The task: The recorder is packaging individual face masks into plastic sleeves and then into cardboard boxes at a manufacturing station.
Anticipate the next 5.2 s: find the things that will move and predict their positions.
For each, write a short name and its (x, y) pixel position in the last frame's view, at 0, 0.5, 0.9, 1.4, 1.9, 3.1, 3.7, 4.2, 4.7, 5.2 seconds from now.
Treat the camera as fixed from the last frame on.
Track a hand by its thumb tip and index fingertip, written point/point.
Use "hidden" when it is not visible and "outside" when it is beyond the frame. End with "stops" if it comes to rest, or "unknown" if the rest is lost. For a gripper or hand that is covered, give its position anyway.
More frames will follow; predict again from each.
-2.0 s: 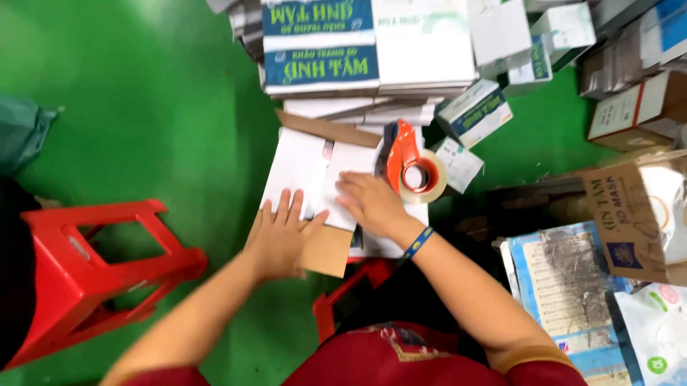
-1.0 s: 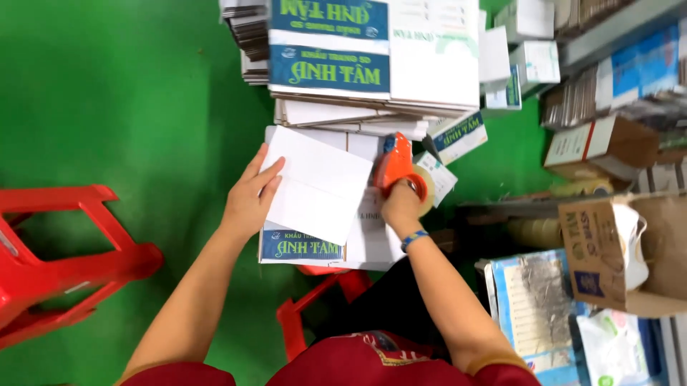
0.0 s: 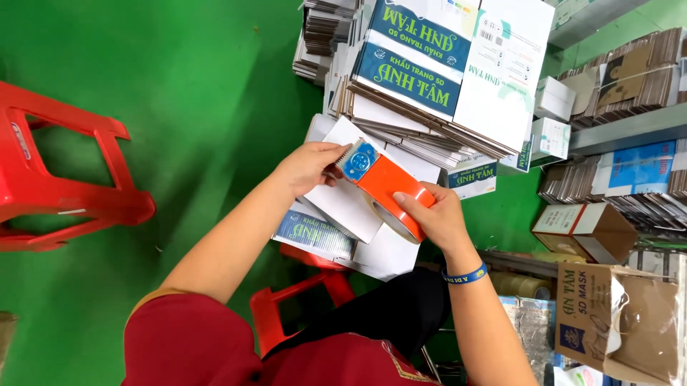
white cardboard mask box: (352, 188) (336, 187) (336, 187) (355, 188) (363, 181) (337, 194) (490, 103) (562, 61) stops
orange tape dispenser: (386, 188) (382, 194) (371, 189) (389, 194) (462, 242) (538, 293) stops
white and blue cardboard mask box: (456, 59) (456, 59) (456, 59) (456, 59) (456, 59) (456, 59) (461, 45) (401, 134) (349, 170) (359, 204)
left hand: (346, 146)/(351, 160) (311, 127)/(309, 137) (311, 137)/(307, 144) (336, 144)/(327, 107) (334, 146)/(326, 114) (282, 176)/(292, 180) (505, 100)/(515, 60) (441, 200)/(479, 189) (372, 223)/(401, 198) (353, 248)/(361, 232)
right hand: (398, 196)/(398, 198) (390, 195)/(402, 208) (372, 178)/(395, 199) (374, 178)/(400, 202) (453, 246)/(458, 251) (365, 224)/(393, 207) outside (649, 290)/(659, 264) (388, 242)/(389, 223) (399, 225)/(389, 225)

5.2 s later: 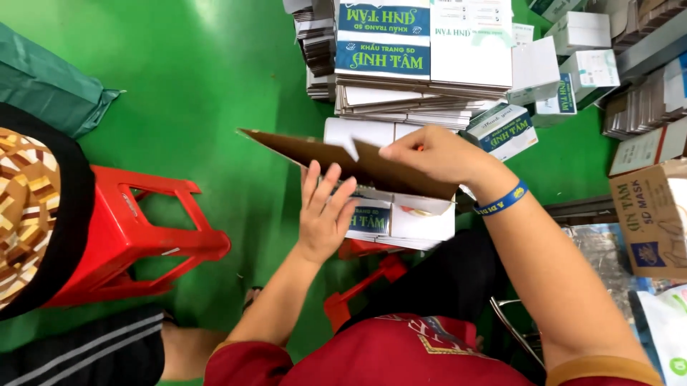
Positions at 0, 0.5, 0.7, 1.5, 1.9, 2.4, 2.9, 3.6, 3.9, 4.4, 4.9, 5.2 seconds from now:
orange tape dispenser: (451, 153) (451, 153) (451, 153) (451, 153) (430, 153) (451, 174) (407, 164) (400, 170) (400, 164) (390, 168) (378, 161) (381, 159)
white and blue cardboard mask box: (354, 166) (329, 158) (337, 148) (353, 159) (350, 168) (368, 162) (362, 175) (354, 182) (354, 182) (354, 182) (354, 182) (358, 173)
left hand: (355, 200)/(353, 181) (338, 218)/(333, 189) (288, 160)/(281, 127) (332, 185)/(279, 139) (316, 171)/(313, 148) (326, 153)/(328, 140) (345, 154)/(352, 143) (349, 135)/(355, 138) (335, 128)/(335, 142) (342, 122)/(340, 132) (351, 130)/(345, 135) (342, 124)/(320, 92)
right hand: (383, 167)/(383, 174) (386, 162)/(391, 165) (385, 162)/(390, 151) (381, 130)/(397, 102) (397, 175)/(390, 162) (453, 180)/(459, 183) (433, 150)/(436, 158) (432, 165)/(435, 170) (433, 156)/(436, 160) (419, 152)/(437, 163) (405, 135)/(427, 151) (404, 135)/(432, 161)

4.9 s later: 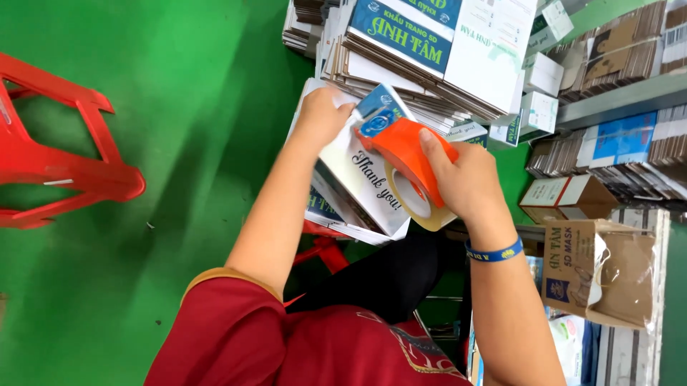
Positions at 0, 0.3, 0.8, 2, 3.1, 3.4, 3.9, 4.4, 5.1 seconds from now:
orange tape dispenser: (408, 163) (411, 163) (477, 240) (440, 180) (439, 154) stops
white and blue cardboard mask box: (367, 169) (375, 167) (395, 156) (404, 132) (384, 164) (350, 151) (311, 163) (324, 138) (398, 132)
left hand: (345, 103)/(336, 106) (348, 96)/(333, 49) (376, 107)/(368, 68) (356, 123)/(350, 71) (304, 148)/(311, 111) (275, 162)/(280, 142) (238, 136)/(267, 132) (271, 151)/(279, 139) (450, 163)/(454, 129)
right hand: (427, 137)/(435, 158) (426, 136)/(438, 170) (500, 232)/(497, 237) (443, 189)/(431, 202) (470, 193)/(440, 161) (435, 189)/(413, 172) (419, 169)/(389, 157) (436, 143)/(401, 130) (585, 341)/(563, 314)

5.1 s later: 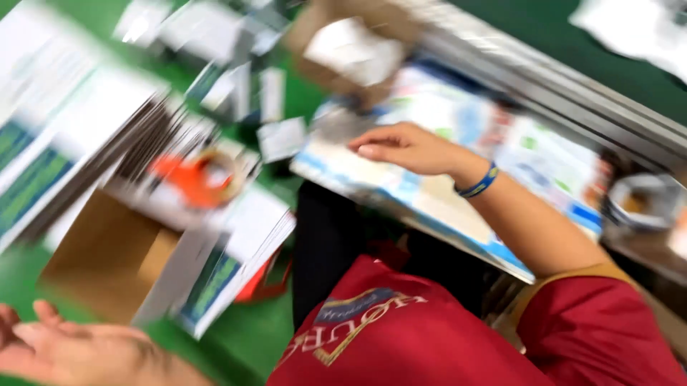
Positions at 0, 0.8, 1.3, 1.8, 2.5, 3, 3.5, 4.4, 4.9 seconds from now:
stack of white face masks: hidden (631, 31) (537, 113) (431, 184) (462, 238) (466, 250) (495, 184) (479, 247) hidden
white and blue plastic mask pouch: hidden (521, 184) (521, 184) (521, 184) (516, 178) (518, 170) (531, 206) (469, 249) (483, 221)
left hand: (31, 322)/(6, 302) (629, 30)/(602, 17) (516, 117)/(540, 73) (420, 186)/(427, 158) (458, 224)/(476, 194) (472, 247)/(470, 232) (491, 179)/(505, 175) (452, 257)/(455, 266) (500, 197)/(492, 189)
right hand: (367, 154)/(351, 150) (608, 67)/(638, 56) (523, 136)/(528, 116) (426, 195)/(432, 176) (509, 201)/(516, 203) (521, 188)/(525, 182) (535, 185)/(528, 176) (486, 244)/(487, 229) (511, 207)/(510, 208)

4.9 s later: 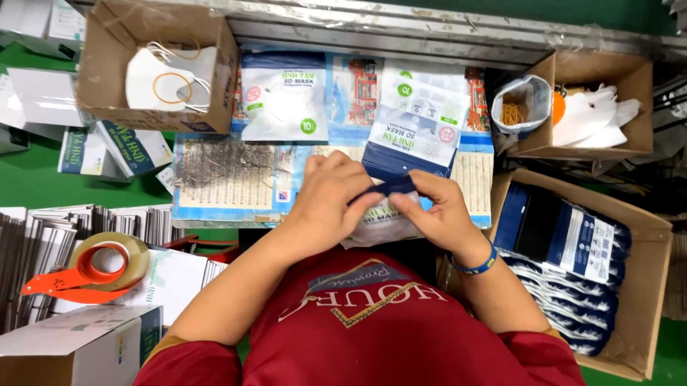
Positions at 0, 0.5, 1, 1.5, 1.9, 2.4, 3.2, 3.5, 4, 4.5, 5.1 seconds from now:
white and blue plastic mask pouch: (384, 214) (274, 101) stops
stack of white face masks: outside outside outside (378, 61) (322, 190) (307, 205) (411, 180) (385, 150) (382, 146) hidden hidden
white and blue plastic mask pouch: (412, 145) (412, 145) (412, 145) (412, 145) (412, 145) (399, 140) (414, 126) (430, 159) (392, 161) (408, 230) (384, 206)
left hand: (377, 201)/(367, 194) (296, 69)/(293, 56) outside (369, 92)/(355, 45) (318, 185)/(309, 157) (312, 203)/(322, 190) (365, 185)/(374, 178) (368, 156)/(372, 145) (371, 170)/(379, 152) (393, 239)/(393, 232) (365, 179)/(354, 177)
right hand: (397, 198)/(398, 198) (398, 70)/(395, 58) outside (392, 101)/(387, 88) (334, 186)/(335, 169) (402, 160)/(399, 151) (416, 129)/(405, 121) (406, 151)/(400, 141) (392, 173)/(394, 143) (403, 228)/(399, 219) (413, 175)/(411, 170)

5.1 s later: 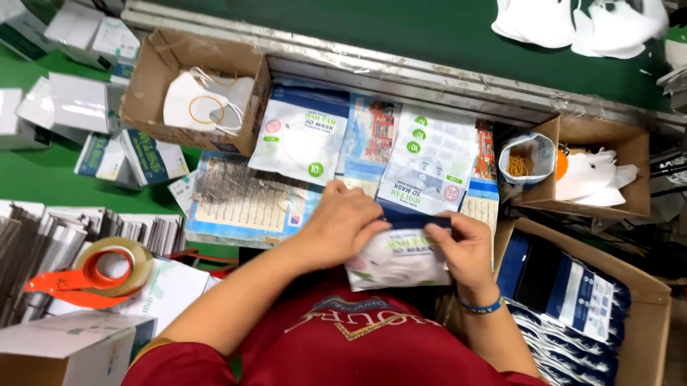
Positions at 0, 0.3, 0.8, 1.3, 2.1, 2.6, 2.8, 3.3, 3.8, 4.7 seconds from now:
white and blue plastic mask pouch: (399, 252) (292, 128) (288, 121) stops
stack of white face masks: hidden hidden (547, 10) (547, 10) (547, 10) (547, 10) (547, 10) (547, 10) (547, 10) outside
left hand: (385, 225)/(374, 221) (315, 115)/(309, 91) (341, 179)/(339, 145) (367, 233)/(367, 193) (357, 221)/(365, 200) (355, 226)/(358, 206) (357, 225)/(360, 205) (360, 222)/(362, 202) (360, 219)/(362, 199) outside
right hand: (430, 225)/(427, 220) (409, 176)/(407, 157) (453, 213)/(478, 200) (442, 217)/(467, 199) (444, 208)/(485, 195) (436, 212)/(464, 195) (436, 211)/(462, 194) (437, 209)/(460, 192) (440, 200)/(479, 181) (441, 35)/(471, 20)

